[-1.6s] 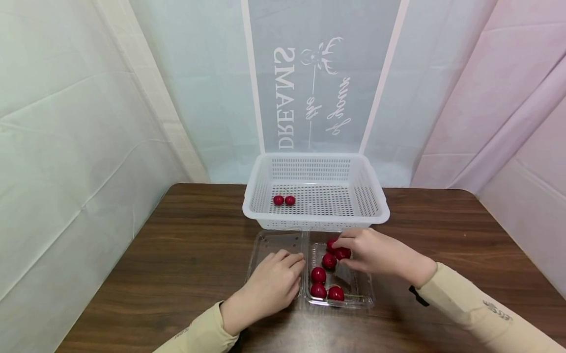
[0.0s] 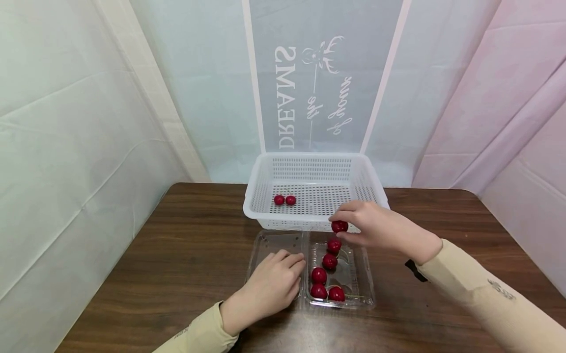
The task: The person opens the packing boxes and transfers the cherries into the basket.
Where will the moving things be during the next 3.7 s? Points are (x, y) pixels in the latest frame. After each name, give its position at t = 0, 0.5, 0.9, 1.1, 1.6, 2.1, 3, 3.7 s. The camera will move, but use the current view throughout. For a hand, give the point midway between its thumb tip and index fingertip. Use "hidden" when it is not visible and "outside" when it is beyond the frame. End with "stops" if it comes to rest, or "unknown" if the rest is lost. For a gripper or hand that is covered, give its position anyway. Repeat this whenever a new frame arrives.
red cherry: (340, 226) (334, 214) (332, 208) (331, 205) (327, 198) (323, 191) (314, 186) (310, 186)
right hand: (340, 231) (335, 221) (333, 214) (332, 210) (327, 203) (324, 197) (315, 192) (311, 193)

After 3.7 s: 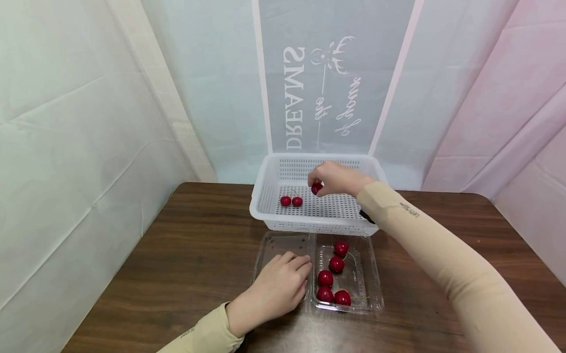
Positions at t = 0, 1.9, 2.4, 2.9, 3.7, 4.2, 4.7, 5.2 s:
red cherry: (317, 187) (310, 191) (310, 194) (309, 197) stops
right hand: (318, 195) (313, 197) (314, 199) (313, 201) (313, 203) stops

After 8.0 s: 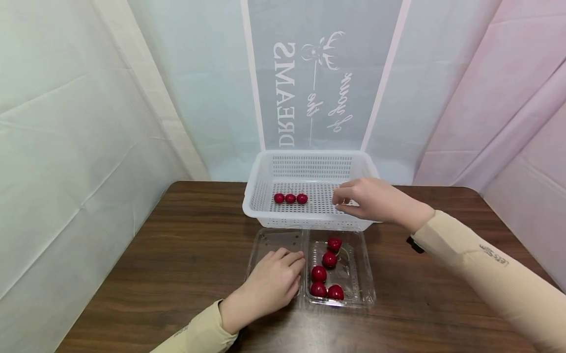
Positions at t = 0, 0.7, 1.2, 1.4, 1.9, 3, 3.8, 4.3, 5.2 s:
right hand: (343, 210) (348, 230) (349, 243) (350, 249) (348, 265) (340, 292) stops

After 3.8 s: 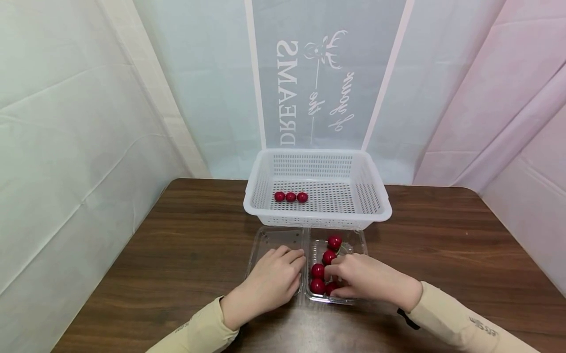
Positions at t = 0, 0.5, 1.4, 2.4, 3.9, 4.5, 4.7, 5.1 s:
red cherry: (333, 287) (334, 284) (335, 282) (337, 278) (342, 259) (343, 248) (343, 244) (343, 236)
right hand: (336, 292) (338, 290) (338, 289) (339, 285) (343, 265) (345, 254) (346, 250) (344, 244)

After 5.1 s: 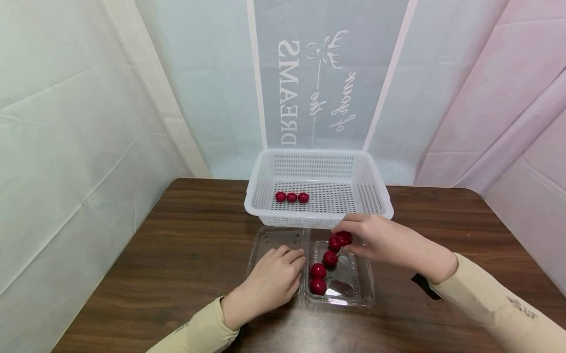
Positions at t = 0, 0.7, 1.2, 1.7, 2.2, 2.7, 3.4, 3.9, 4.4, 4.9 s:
red cherry: (344, 237) (340, 223) (336, 211) (334, 202) (329, 195) (321, 188) (316, 183) (312, 183) stops
right hand: (345, 245) (342, 229) (339, 217) (336, 207) (330, 199) (324, 193) (319, 189) (315, 187) stops

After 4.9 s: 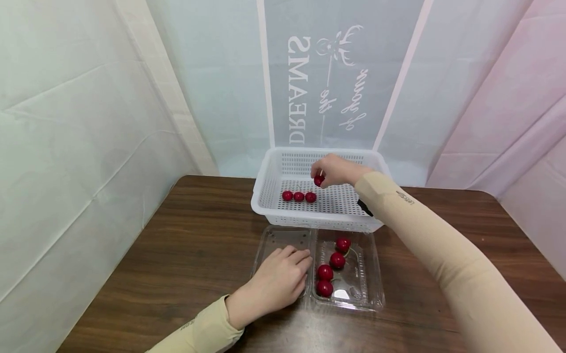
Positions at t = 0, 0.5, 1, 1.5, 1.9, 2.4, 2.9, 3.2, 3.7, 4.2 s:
red cherry: (319, 180) (320, 183) (321, 187) (322, 190) (323, 194) (323, 196) stops
right hand: (323, 184) (323, 187) (325, 191) (326, 193) (327, 196) (328, 199) (327, 200) (327, 200) stops

